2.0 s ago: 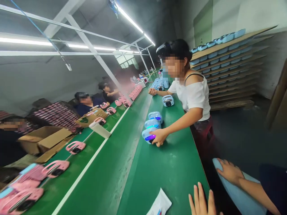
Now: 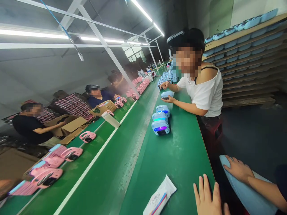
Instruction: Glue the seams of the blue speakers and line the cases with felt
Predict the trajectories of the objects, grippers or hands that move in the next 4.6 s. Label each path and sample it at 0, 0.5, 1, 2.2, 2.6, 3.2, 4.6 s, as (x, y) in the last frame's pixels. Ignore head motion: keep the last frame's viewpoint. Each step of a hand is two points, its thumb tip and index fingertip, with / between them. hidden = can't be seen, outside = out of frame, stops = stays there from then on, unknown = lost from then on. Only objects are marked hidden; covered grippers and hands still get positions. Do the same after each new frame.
left hand: (222, 206)/(218, 184) (223, 209)/(218, 184) (232, 204)/(222, 182) outside unknown

